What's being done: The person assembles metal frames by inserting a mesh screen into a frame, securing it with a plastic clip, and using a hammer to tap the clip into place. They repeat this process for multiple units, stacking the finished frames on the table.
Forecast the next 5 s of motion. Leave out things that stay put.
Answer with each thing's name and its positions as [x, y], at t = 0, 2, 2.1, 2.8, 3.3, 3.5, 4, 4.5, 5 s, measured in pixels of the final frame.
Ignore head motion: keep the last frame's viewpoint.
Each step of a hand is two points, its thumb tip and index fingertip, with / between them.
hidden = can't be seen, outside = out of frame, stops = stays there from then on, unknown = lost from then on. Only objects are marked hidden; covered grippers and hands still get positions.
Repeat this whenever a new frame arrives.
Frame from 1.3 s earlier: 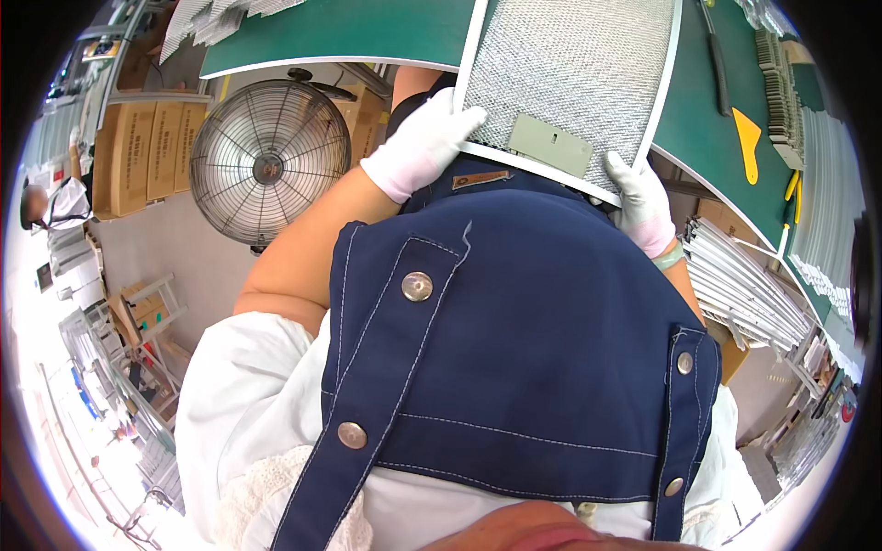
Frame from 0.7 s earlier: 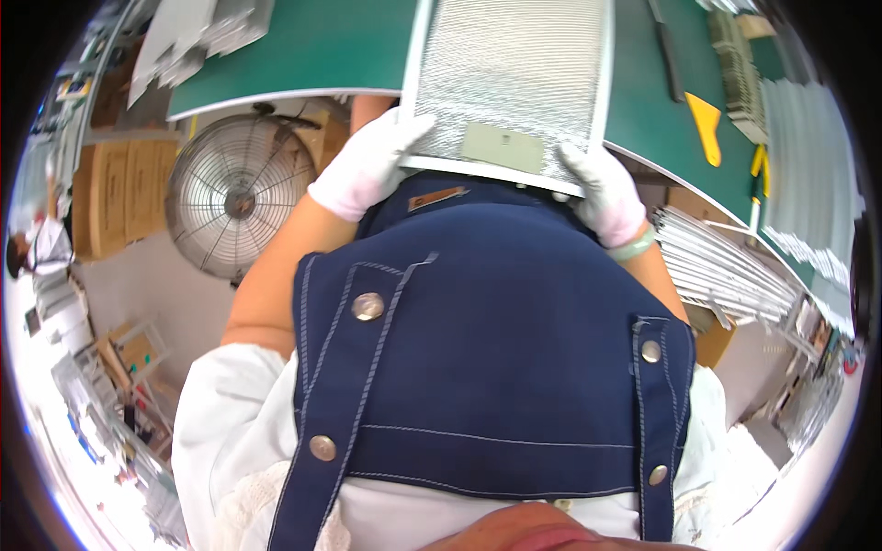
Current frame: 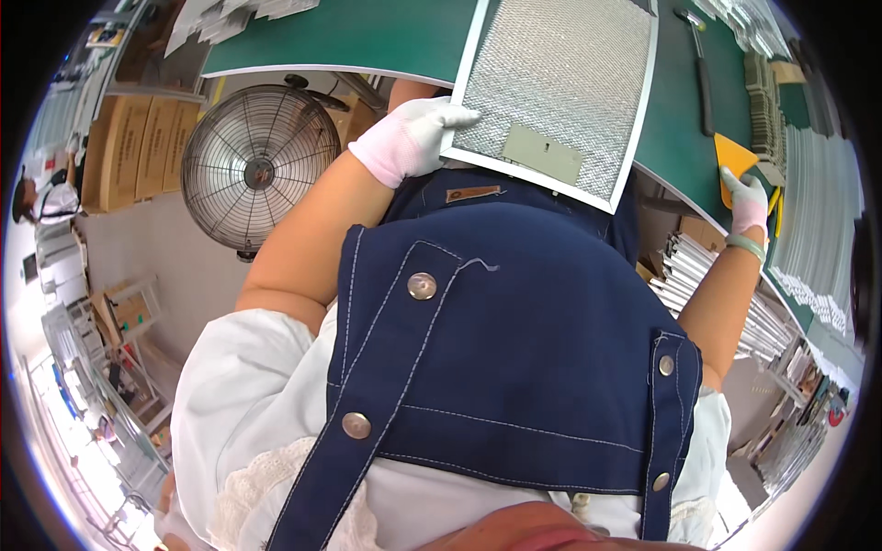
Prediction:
metal-framed mesh filter: [558, 85] [565, 86] [559, 87] [552, 89] [565, 86] [573, 75] [618, 41] [538, 31] [497, 135]
yellow plastic scraper: [733, 161] [717, 147] [716, 148] [722, 166] [722, 166] [722, 166] [722, 166] [722, 166] hidden
left hand: [475, 147]/[487, 114] [484, 114]/[495, 122] [482, 114]/[496, 120] [487, 106]/[507, 103] [484, 115]/[500, 118] [500, 82]/[507, 75] [514, 38]/[515, 30] outside [492, 9]/outside
right hand: [724, 167]/[736, 174] [710, 140]/[724, 154] [707, 150]/[730, 163] [618, 154]/[603, 141] [620, 159]/[601, 146] [634, 152]/[610, 135] [679, 137]/[675, 115] [564, 250]/[550, 234] outside

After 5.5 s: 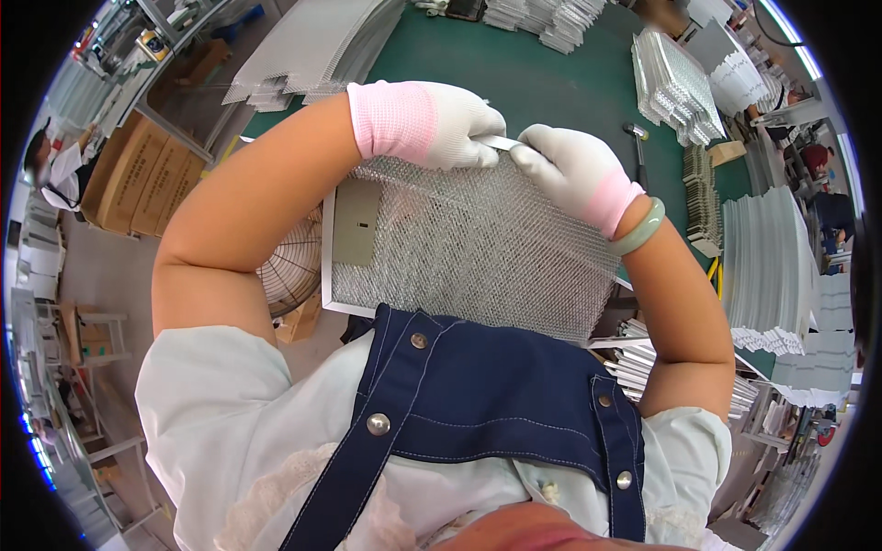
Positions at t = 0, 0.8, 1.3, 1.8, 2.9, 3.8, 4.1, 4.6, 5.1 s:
metal-framed mesh filter: [471, 245] [481, 239] [483, 252] [485, 240] [494, 239] [500, 252] [502, 246] [518, 245] [673, 159]
left hand: [489, 159]/[480, 144] [513, 157]/[497, 143] [544, 174]/[516, 159] [524, 167]/[505, 154] [554, 166]/[540, 155] [591, 188]/[568, 172] [592, 196]/[568, 182] [600, 200]/[577, 188] [653, 23]/[633, 20]
right hand: [515, 156]/[533, 158] [570, 169]/[583, 166] [568, 179]/[578, 177] [587, 180]/[608, 175] [621, 188]/[614, 180] [623, 210]/[610, 217] [666, 229]/[670, 231] [673, 262]/[684, 256] [695, 245]/[706, 219]

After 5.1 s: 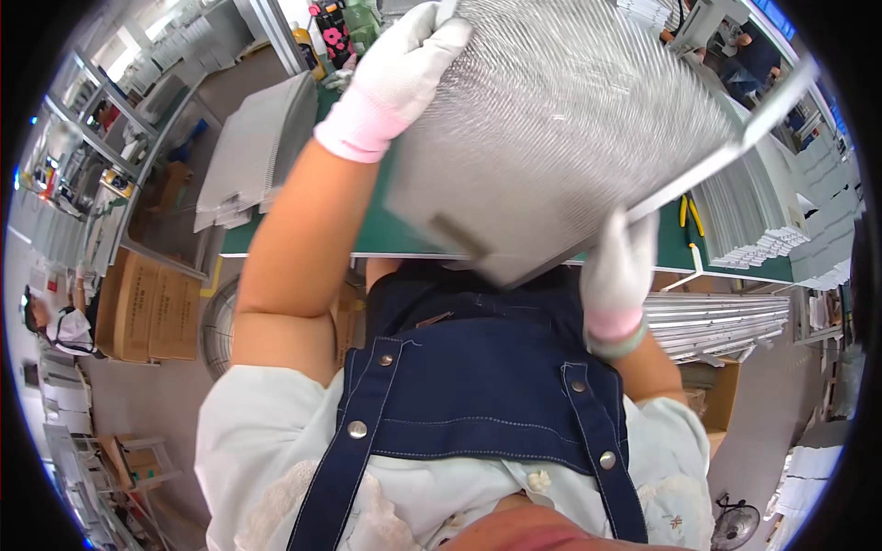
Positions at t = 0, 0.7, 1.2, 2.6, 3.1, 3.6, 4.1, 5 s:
metal-framed mesh filter: [551, 138] [403, 219] [402, 243] [394, 259] [422, 253] [508, 96] [497, 112] [538, 264]
yellow plastic scraper: [612, 216] [612, 216] [612, 216] [368, 142] [595, 161] [604, 188] [610, 208] [610, 208]
left hand: [468, 30]/[465, 34] [346, 131]/[383, 136] [339, 144]/[371, 165] [387, 132]/[424, 154] [347, 160]/[382, 178] [393, 41]/[400, 42] [411, 37]/[414, 39] [451, 242]/[457, 219]
right hand: [612, 203]/[620, 171] [441, 326]/[419, 281] [474, 287]/[462, 252] [396, 197]/[383, 160] [594, 187]/[598, 170] [573, 110]/[576, 89] [579, 109]/[577, 83] [531, 242]/[524, 217]

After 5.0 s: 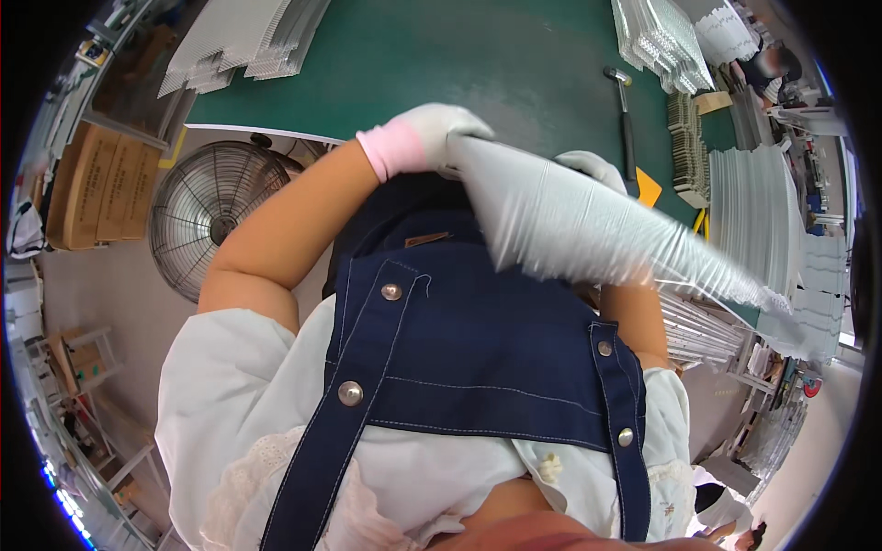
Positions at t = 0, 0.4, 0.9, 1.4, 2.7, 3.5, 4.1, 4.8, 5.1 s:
metal-framed mesh filter: [565, 218] [542, 278] [610, 91] [598, 83] [613, 49] [623, 46] [618, 31] [576, 121] [580, 116]
left hand: [482, 162]/[498, 139] [466, 157]/[478, 147] [469, 132]/[466, 120] [468, 138]/[475, 111] outside outside outside [563, 2]/outside outside
right hand: [560, 189]/[560, 160] [565, 185]/[553, 165] [560, 174]/[560, 153] [555, 169]/[557, 148] [726, 52]/[719, 42] [721, 40]/[732, 16] [726, 66]/[722, 23] [666, 74]/[655, 48] [672, 80]/[662, 54]

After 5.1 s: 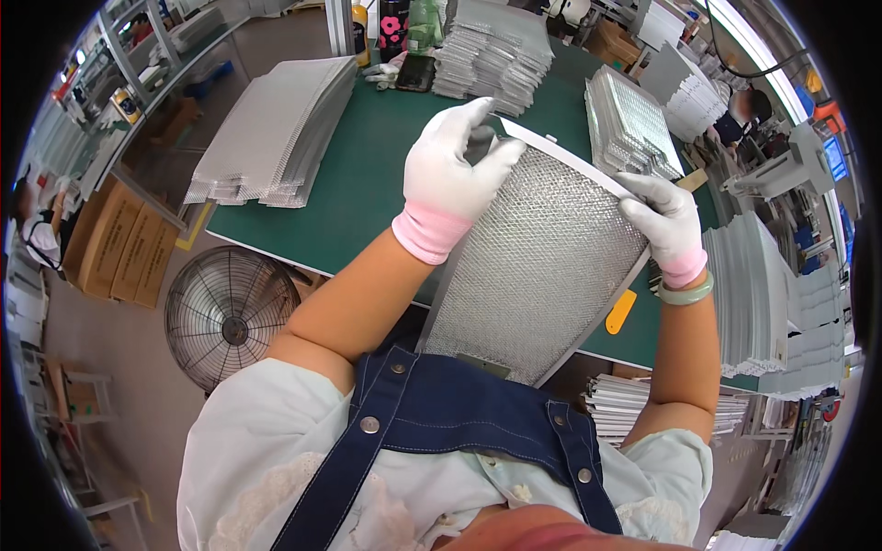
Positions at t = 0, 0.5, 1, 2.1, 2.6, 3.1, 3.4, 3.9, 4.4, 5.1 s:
metal-framed mesh filter: [535, 262] [536, 261] [533, 264] [518, 277] [511, 284] [494, 253] [475, 270] [491, 276] [489, 281] [496, 266]
yellow plastic scraper: [622, 309] [622, 309] [622, 309] [622, 309] [622, 309] [622, 309] [617, 299] [552, 218] [485, 189] [628, 263]
left hand: [516, 143]/[489, 105] [519, 168]/[511, 117] [504, 174]/[500, 122] [503, 193]/[495, 139] [485, 176]/[479, 146] [436, 141]/[425, 123] [441, 165]/[432, 152] [459, 192]/[453, 166] [457, 196]/[451, 163] [456, 182]/[448, 152]
right hand: [623, 204]/[616, 178] [627, 212]/[621, 187] [627, 217]/[621, 190] [540, 183]/[550, 158] [523, 187]/[534, 161] [645, 232]/[664, 214] [607, 314]/[630, 326] [549, 234]/[561, 224] [474, 196]/[489, 196] [617, 276]/[631, 267]

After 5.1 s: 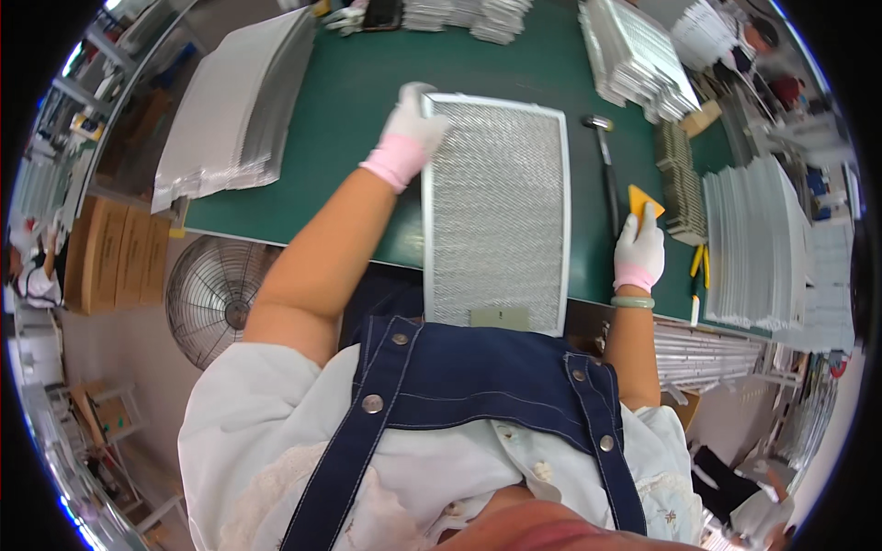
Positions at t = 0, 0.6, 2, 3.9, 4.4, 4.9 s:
metal-framed mesh filter: [496, 214] [617, 176] [622, 167] [615, 144] [622, 151] [628, 164]
yellow plastic scraper: [644, 205] hidden [662, 253] stops
black-handled hammer: [608, 168] [617, 168] [699, 269] [642, 272] stops
power drill on gray swing arm: hidden hidden hidden [818, 124] [785, 145] [734, 174]
left hand: [440, 125]/[427, 93] [648, 238]/[664, 244] [645, 263]/[661, 228] [637, 265]/[643, 229] [654, 262]/[664, 230] [670, 262]/[681, 224]
right hand: [630, 218]/[646, 208] [607, 174]/[610, 168] [706, 309]/[715, 274] [817, 149]/[820, 144] unknown

